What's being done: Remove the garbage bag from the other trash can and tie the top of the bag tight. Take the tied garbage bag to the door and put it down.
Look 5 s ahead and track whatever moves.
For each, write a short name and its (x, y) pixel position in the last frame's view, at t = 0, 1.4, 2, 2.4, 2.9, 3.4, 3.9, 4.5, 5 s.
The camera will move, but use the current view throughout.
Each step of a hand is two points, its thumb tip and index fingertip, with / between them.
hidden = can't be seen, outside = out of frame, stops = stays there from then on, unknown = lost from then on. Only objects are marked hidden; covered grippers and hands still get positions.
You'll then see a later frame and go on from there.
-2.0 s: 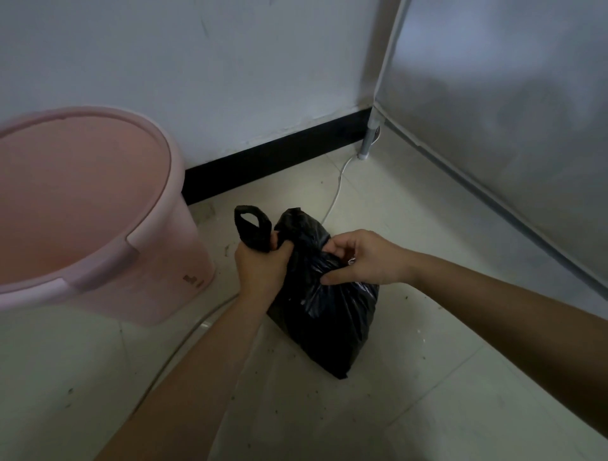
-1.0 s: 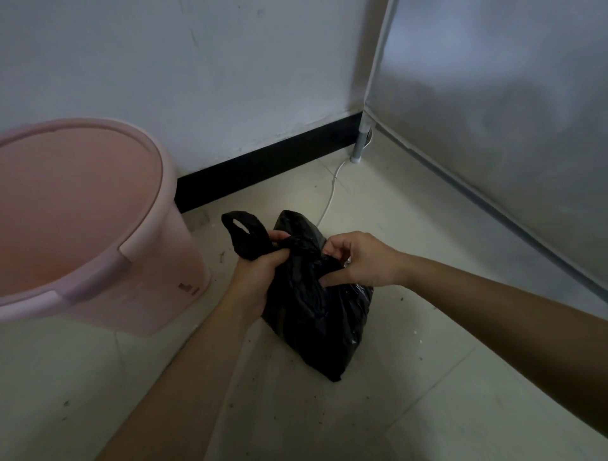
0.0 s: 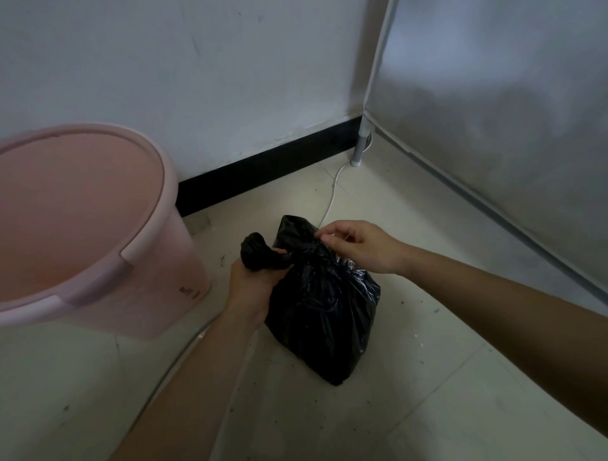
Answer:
black plastic garbage bag: (320, 302) (321, 308) (296, 174) hidden hidden hidden hidden hidden hidden
left hand: (295, 266)/(289, 257) (277, 321)/(284, 314) unknown
right hand: (324, 238)/(316, 239) (341, 285)/(340, 285) outside unknown

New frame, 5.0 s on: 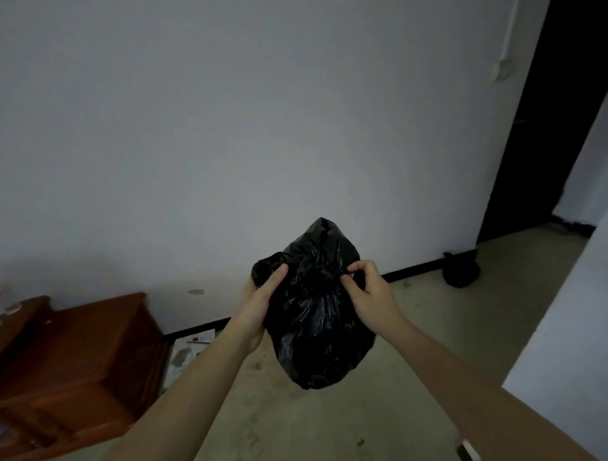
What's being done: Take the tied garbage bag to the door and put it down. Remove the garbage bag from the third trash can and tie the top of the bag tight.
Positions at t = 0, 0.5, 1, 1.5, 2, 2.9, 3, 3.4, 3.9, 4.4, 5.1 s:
black plastic garbage bag: (317, 306) (370, 221) (440, 200) (448, 219) (450, 250) (433, 276) (433, 276) (433, 276) hidden hidden hidden
left hand: (291, 267)/(287, 264) (354, 190)/(358, 180) (432, 178)/(438, 168) (440, 188)/(444, 180) (437, 223)/(442, 221) (440, 217)/(436, 217) (445, 200)/(440, 199) (425, 162)/(413, 162) (332, 142)/(314, 135) (225, 212)/(193, 217) outside
right hand: (343, 274)/(347, 269) (377, 199)/(387, 183) (449, 182)/(458, 163) (469, 194)/(469, 192) (468, 234)/(469, 231) (463, 225)/(465, 224) (465, 208)/(466, 206) (438, 167)/(436, 168) (344, 148)/(336, 138) (230, 203)/(212, 193) outside

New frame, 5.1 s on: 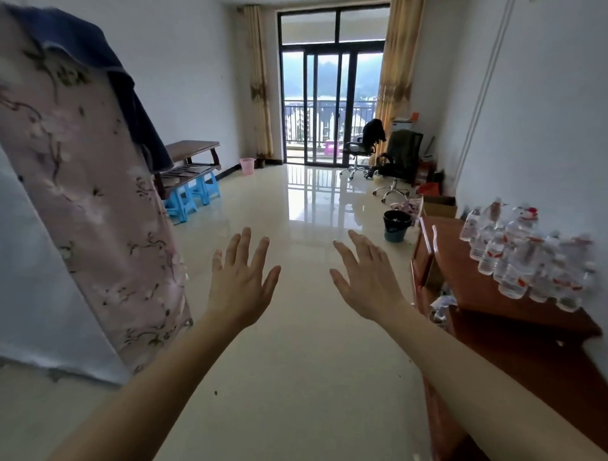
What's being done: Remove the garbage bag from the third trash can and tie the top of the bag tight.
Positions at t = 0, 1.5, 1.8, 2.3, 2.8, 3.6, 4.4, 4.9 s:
left hand: (277, 266)/(263, 235) (342, 140)/(341, 138) (363, 142)/(365, 140) (384, 139)/(385, 138) (393, 154)/(396, 154) (387, 210)/(383, 211) (388, 210)/(386, 216) (385, 208)/(385, 207)
right hand: (335, 269)/(340, 242) (362, 152)/(368, 147) (381, 152)/(388, 148) (401, 146)/(407, 144) (404, 161)/(411, 162) (391, 217)/(390, 225) (398, 218)/(395, 227) (401, 221)/(400, 220)

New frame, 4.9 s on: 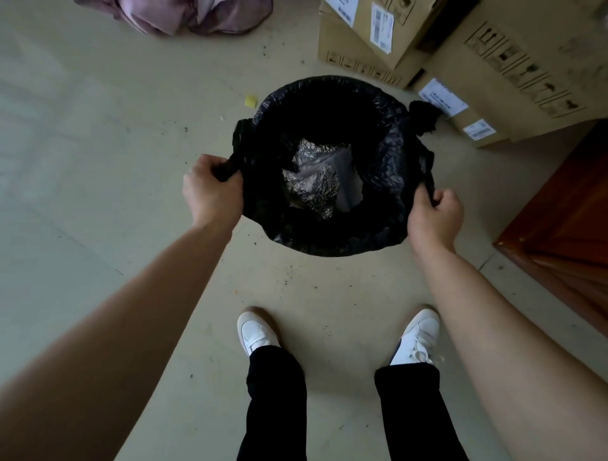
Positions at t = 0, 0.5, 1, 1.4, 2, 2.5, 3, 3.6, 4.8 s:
black garbage bag with foil scraps: (331, 169) (311, 196) (317, 229) (362, 199) (407, 297) hidden outside (113, 384) (114, 316)
blue mesh trash can: (331, 173) (309, 198) (335, 227) stops
left hand: (235, 172)/(230, 168) (236, 183)/(235, 193) (353, 188)/(358, 175) (270, 134)/(280, 136) (121, 243)/(140, 248) unknown
right hand: (424, 186)/(428, 203) (371, 215)/(377, 220) (369, 243)/(379, 249) (452, 221)/(451, 225) outside unknown

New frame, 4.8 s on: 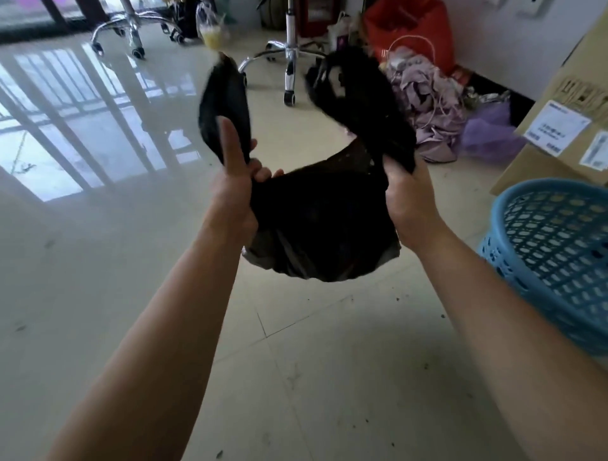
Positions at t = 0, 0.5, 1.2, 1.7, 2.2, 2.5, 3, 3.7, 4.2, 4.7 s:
black garbage bag with foil scraps: (321, 214) (335, 261) (321, 267) (325, 274) (327, 283) (333, 279) (329, 280) (309, 274) (308, 273) (316, 284)
left hand: (236, 125)/(263, 149) (306, 244)/(287, 241) (268, 193)/(277, 200) (305, 247)/(303, 233) (288, 203)/(306, 226) (300, 196)/(314, 233) (290, 198)/(315, 210) (294, 218)/(291, 200) (293, 223)/(288, 204) (277, 210)/(270, 204)
right hand: (376, 153)/(368, 145) (372, 231)/(365, 241) (332, 248)/(346, 256) (357, 214)/(361, 234) (326, 260)/(339, 261) (362, 178)/(338, 201) (362, 190)/(358, 178) (343, 252)/(337, 243) (343, 222)/(337, 218) (327, 219)/(321, 250)

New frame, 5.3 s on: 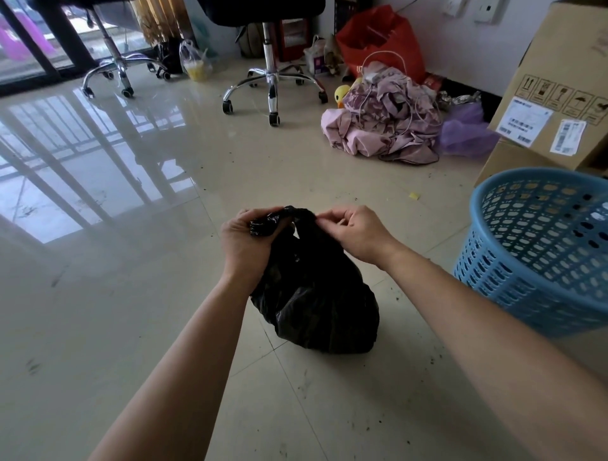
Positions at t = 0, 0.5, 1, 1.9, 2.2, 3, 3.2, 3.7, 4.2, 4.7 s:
black garbage bag with foil scraps: (315, 288) (313, 287) (315, 293) (323, 289) (327, 287) (336, 308) (336, 316) (335, 313) (340, 322) (344, 308)
left hand: (293, 220)/(284, 212) (287, 222)/(284, 214) (292, 231)/(286, 222) (247, 236)/(252, 245) (290, 265)/(287, 268) (293, 261)/(304, 272) (282, 246)/(293, 245) (299, 270)/(297, 268) (301, 254)/(319, 261) (280, 242)/(312, 243)
right hand: (317, 219)/(312, 221) (323, 198)/(341, 206) (335, 225)/(363, 208) (387, 214)/(392, 219) (344, 241)/(352, 262) (339, 230)/(331, 244) (338, 259)/(345, 269) (330, 263)/(329, 264) (349, 226)/(340, 237) (351, 203)/(349, 206)

